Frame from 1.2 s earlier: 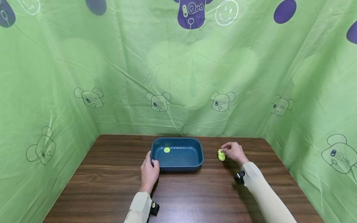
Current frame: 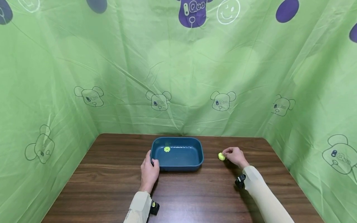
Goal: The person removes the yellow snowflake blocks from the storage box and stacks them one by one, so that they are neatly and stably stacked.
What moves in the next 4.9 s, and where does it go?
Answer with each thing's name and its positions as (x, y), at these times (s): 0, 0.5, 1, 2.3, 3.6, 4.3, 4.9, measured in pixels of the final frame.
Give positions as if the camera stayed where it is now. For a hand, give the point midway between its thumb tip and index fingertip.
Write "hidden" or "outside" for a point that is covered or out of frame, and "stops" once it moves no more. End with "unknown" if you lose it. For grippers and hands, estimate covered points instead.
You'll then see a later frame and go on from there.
right hand: (223, 155) (224, 156) (224, 156) (169, 143) (168, 154) (168, 154) unknown

